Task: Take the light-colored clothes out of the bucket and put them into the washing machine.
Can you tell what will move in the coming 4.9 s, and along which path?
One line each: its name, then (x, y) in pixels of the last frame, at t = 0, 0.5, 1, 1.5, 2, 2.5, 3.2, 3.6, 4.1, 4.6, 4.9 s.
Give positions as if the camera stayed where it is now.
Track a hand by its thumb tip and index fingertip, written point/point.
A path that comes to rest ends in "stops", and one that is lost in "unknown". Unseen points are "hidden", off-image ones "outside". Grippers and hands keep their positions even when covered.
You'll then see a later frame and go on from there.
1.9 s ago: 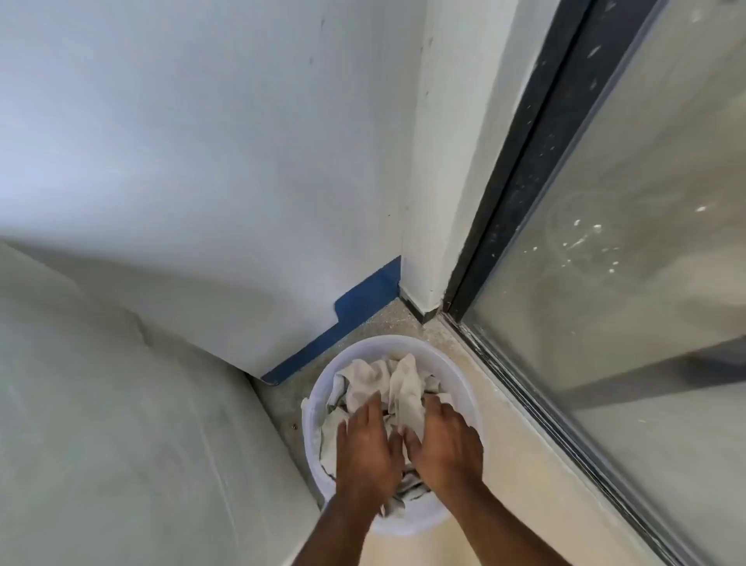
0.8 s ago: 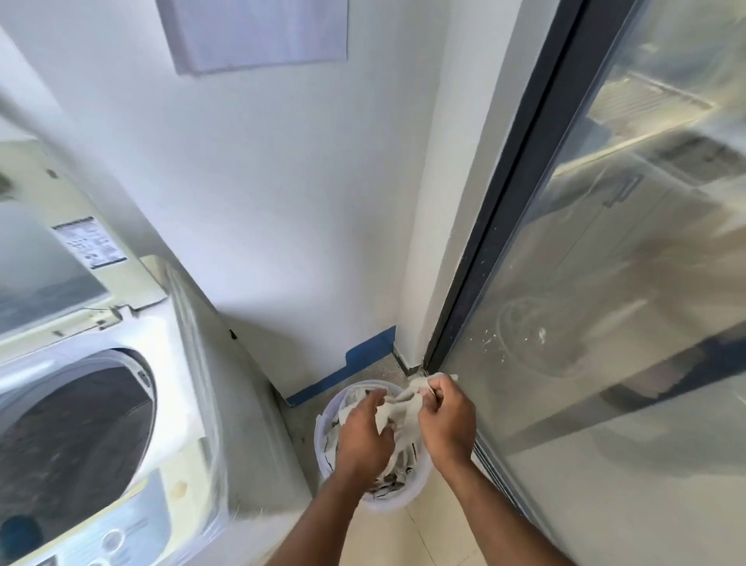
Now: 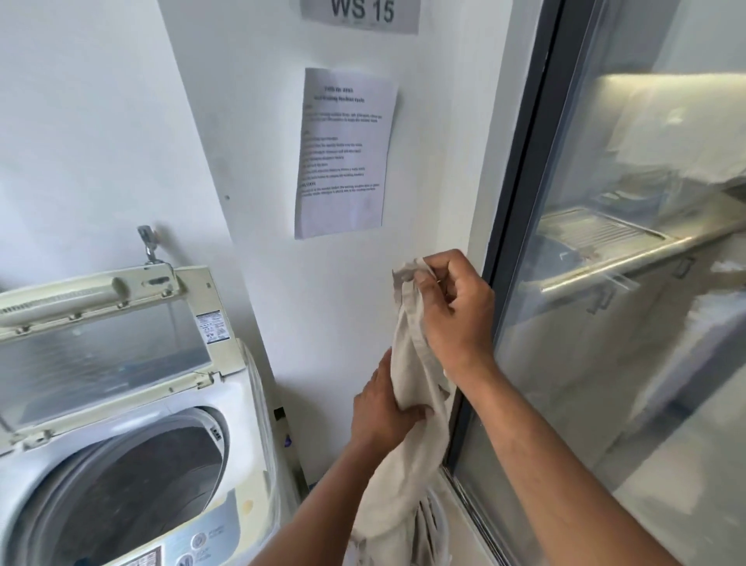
light beige cloth: (410, 438) (399, 399) (408, 435) (415, 351) (407, 344) (406, 412) (433, 313) (413, 338) (423, 352) (432, 301) (425, 312)
left hand: (428, 411)/(397, 359) (377, 370)/(391, 364) (434, 276)/(440, 269) (420, 360)/(385, 304) (357, 332)/(383, 295) (429, 284)/(460, 257) (385, 342)/(390, 342) (378, 291)/(386, 259) (440, 284)/(455, 244) (430, 363)/(388, 316) (400, 351)/(382, 304)
right hand: (424, 272)/(420, 273) (508, 342)/(501, 300) (383, 386)/(421, 325) (431, 286)/(444, 270) (442, 313)/(446, 317) (397, 350)/(414, 319) (472, 269)/(459, 254) (450, 322)/(462, 342) (413, 339)/(438, 312) (451, 283)/(448, 274) (443, 292)/(427, 286)

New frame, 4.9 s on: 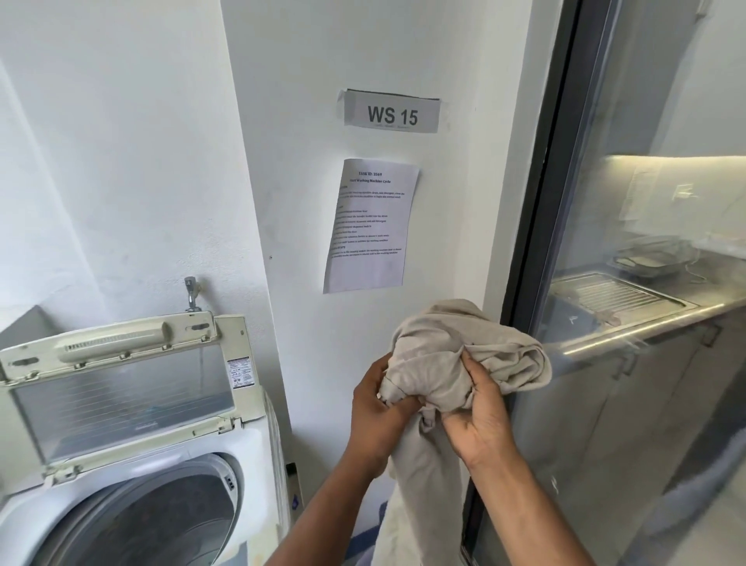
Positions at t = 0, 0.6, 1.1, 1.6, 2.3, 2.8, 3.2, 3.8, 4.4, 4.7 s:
light beige cloth: (441, 368) (429, 396) (434, 360) (402, 362) (473, 337) (457, 338) (427, 371) (408, 364) (398, 341) (336, 346)
left hand: (418, 403)/(402, 358) (439, 353)/(445, 316) (436, 443)/(402, 385) (360, 354)/(368, 314) (466, 352)/(455, 314) (362, 393)/(375, 414) (360, 360)/(388, 355) (384, 338)/(398, 336) (344, 373)/(334, 352) (267, 415)/(296, 406)
right hand: (457, 350)/(443, 343) (393, 395)/(442, 354) (460, 343)/(479, 334) (451, 371)/(434, 394) (448, 363)/(468, 352) (477, 336)/(466, 321) (434, 366)/(410, 375) (427, 382)/(437, 313) (434, 331)/(435, 325) (400, 322)/(385, 310)

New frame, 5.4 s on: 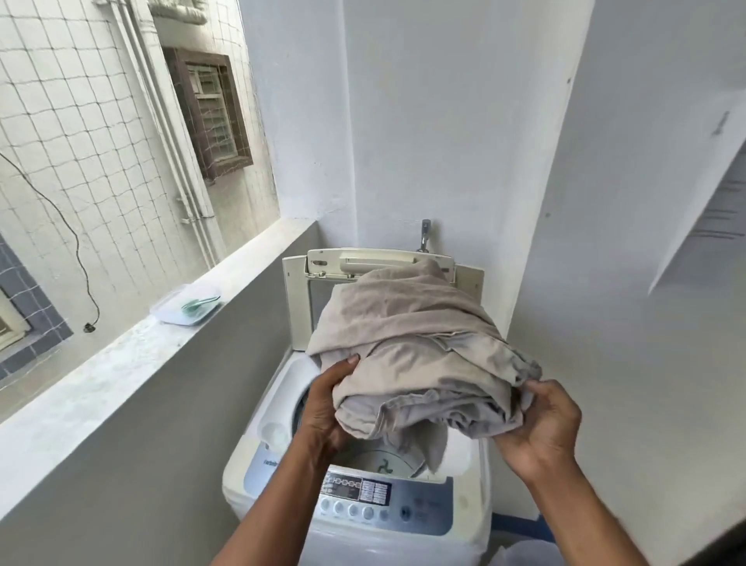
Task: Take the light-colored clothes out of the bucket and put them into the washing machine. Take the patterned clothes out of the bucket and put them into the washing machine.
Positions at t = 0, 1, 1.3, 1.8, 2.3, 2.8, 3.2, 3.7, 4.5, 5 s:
light beige cloth: (414, 356) (367, 424) (360, 438) (363, 445) (370, 454) stops
left hand: (373, 366)/(384, 368) (328, 427)/(331, 412) (330, 434)/(332, 423) (332, 445)/(332, 420) (355, 436)/(348, 405) (431, 426)/(423, 403) (539, 485)/(525, 448) (627, 547)/(610, 499) outside outside
right hand: (517, 380)/(503, 358) (396, 425)/(410, 415) (389, 434)/(399, 427) (390, 444)/(403, 437) (386, 440)/(399, 418) (457, 429)/(475, 411) (575, 498)/(600, 477) (666, 563)/(698, 550) outside outside

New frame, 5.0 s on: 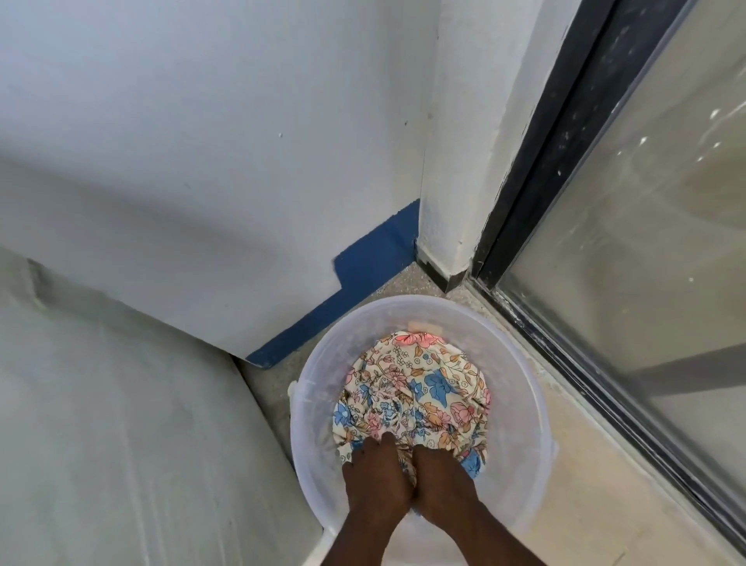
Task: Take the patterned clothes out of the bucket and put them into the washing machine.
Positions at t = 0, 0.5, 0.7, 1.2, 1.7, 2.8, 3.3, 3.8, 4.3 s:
left hand: (405, 467)/(393, 441) (378, 494)/(382, 450) (357, 500)/(367, 435) unknown
right hand: (403, 482)/(411, 459) (443, 492)/(448, 493) (457, 487)/(446, 468) unknown

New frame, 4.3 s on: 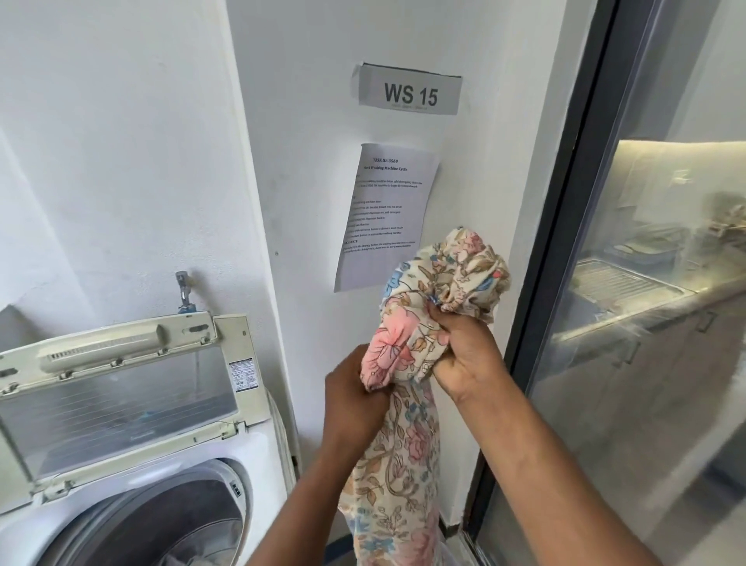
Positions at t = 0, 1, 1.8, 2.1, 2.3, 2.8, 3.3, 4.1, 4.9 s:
floral patterned cloth: (408, 379) (391, 419) (398, 383) (397, 384) (422, 384) (442, 386) (443, 376) (406, 402) (432, 353)
left hand: (387, 382)/(392, 346) (419, 348)/(417, 292) (381, 338)/(376, 320) (400, 312)/(390, 285) (452, 322)/(453, 276) (446, 447)/(409, 363) (417, 426)/(405, 383) (391, 333)/(408, 299) (385, 389)/(371, 375)
right hand: (416, 308)/(422, 291) (397, 370)/(413, 359) (434, 336)/(415, 386) (387, 402)/(446, 334) (381, 381)/(440, 339) (458, 301)/(487, 290) (467, 288)/(496, 278) (394, 423)/(445, 358) (464, 328)/(477, 320)

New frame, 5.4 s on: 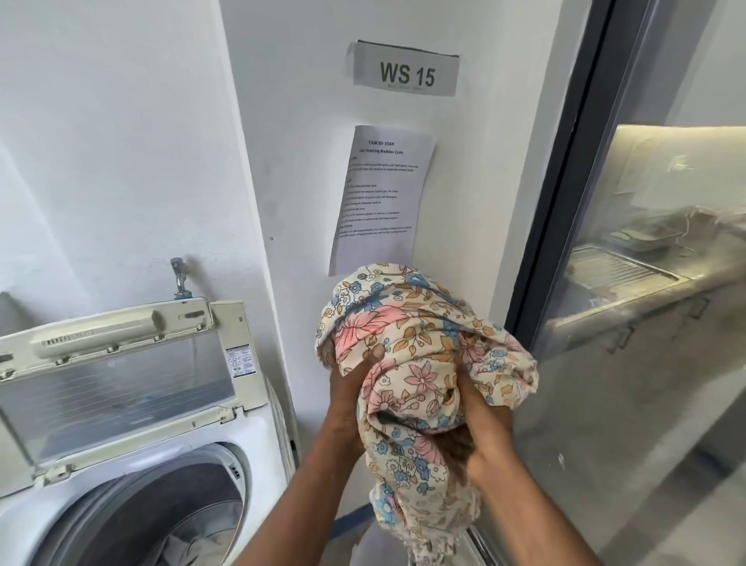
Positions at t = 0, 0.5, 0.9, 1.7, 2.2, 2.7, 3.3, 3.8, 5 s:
floral patterned cloth: (414, 368) (406, 359) (427, 361) (398, 359) (410, 359) (379, 371) (244, 408) (114, 481) (137, 544)
left hand: (392, 350)/(385, 336) (416, 319)/(406, 302) (391, 341)/(385, 324) (340, 369)/(348, 384) (410, 358)/(377, 311) (323, 362)/(306, 343) (153, 473)/(199, 440) outside/(49, 477) outside/(70, 541)
right hand: (448, 360)/(452, 369) (398, 380)/(474, 310) (468, 335)/(486, 326) (461, 368)/(481, 374) (391, 391)/(438, 321) (400, 386)/(409, 353) (286, 408)/(296, 374) (209, 394)/(192, 412) (200, 503)/(193, 510)

